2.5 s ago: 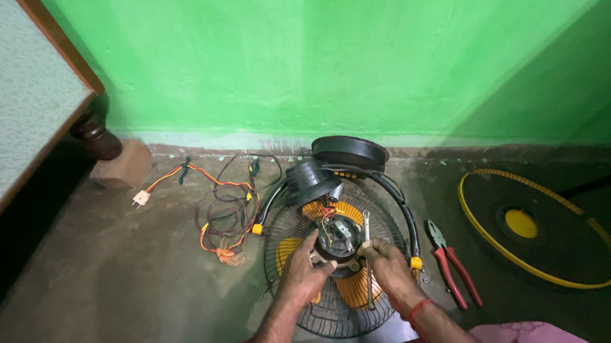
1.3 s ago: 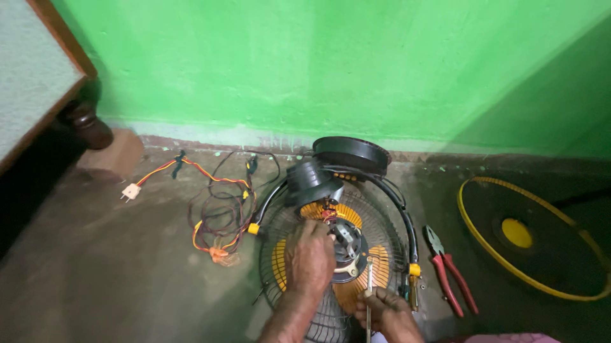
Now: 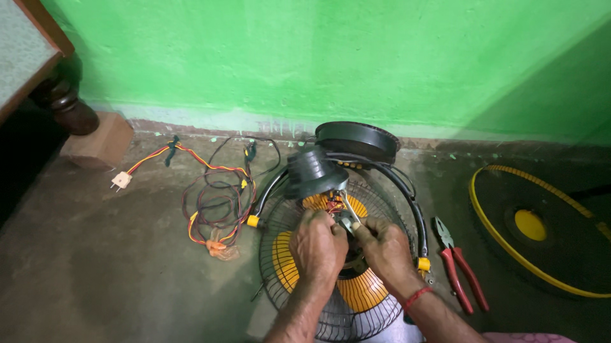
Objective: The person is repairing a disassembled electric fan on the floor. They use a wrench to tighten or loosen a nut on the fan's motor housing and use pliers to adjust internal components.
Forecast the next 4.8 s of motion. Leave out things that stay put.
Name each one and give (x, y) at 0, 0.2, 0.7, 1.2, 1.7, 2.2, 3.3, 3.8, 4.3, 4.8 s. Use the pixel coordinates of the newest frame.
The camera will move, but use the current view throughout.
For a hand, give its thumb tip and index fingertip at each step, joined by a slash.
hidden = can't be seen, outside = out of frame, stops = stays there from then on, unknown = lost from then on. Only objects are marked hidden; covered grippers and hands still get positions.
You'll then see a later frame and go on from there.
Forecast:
silver ring wrench: (364, 232) (364, 231) (364, 233) (363, 231) (363, 232) (377, 227) (369, 216) (378, 221) (380, 223) (379, 204)
left hand: (339, 229)/(333, 226) (336, 227)/(331, 228) (330, 224)/(325, 228) (329, 227)/(329, 221) (329, 224)/(327, 211) (332, 226)/(328, 215) (332, 228)/(320, 201) stops
right hand: (356, 226)/(352, 232) (357, 226)/(353, 231) (355, 226)/(353, 232) (356, 225)/(352, 231) (356, 226)/(353, 229) (364, 220)/(357, 228) (361, 218)/(351, 208) (368, 222)/(358, 212) (368, 225)/(356, 216) (367, 211)/(349, 202)

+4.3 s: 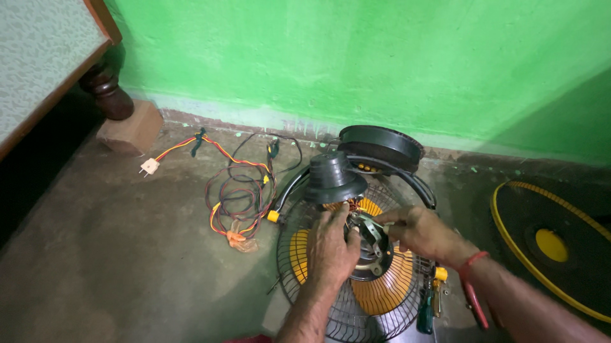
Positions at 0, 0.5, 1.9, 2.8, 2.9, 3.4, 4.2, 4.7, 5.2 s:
silver ring wrench: (401, 232) (402, 212) (400, 209) (390, 250) (390, 250) (391, 250) (394, 245) (360, 268) (329, 253)
left hand: (355, 232)/(341, 204) (356, 231)/(342, 204) (353, 233)/(341, 204) (354, 221)/(355, 208) (354, 222)/(356, 211) (355, 215)/(355, 211) (354, 215)/(356, 208) (363, 243)/(368, 246) (346, 241)/(348, 235)
right hand: (389, 232)/(376, 223) (389, 218)/(371, 208) (391, 214)/(374, 200) (383, 233)/(376, 245) (382, 232)/(376, 246) (384, 233)/(377, 241) (395, 241)/(385, 232) (362, 252)/(359, 250) (382, 241)/(373, 227)

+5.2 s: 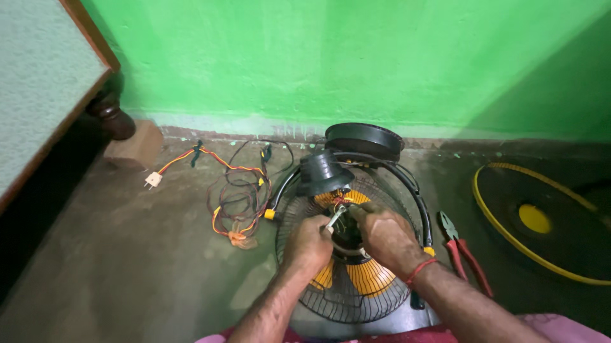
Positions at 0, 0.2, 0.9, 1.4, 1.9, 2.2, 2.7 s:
silver ring wrench: (315, 240) (307, 236) (305, 232) (297, 222) stops
left hand: (329, 227)/(332, 222) (321, 224)/(327, 223) (322, 230)/(325, 223) (310, 217)/(320, 210) stops
right hand: (362, 224)/(353, 212) (359, 231)/(359, 229) (364, 230)/(354, 220) (361, 229)/(351, 219) (362, 230)/(353, 221) (361, 229)/(356, 225) (362, 230)/(356, 226)

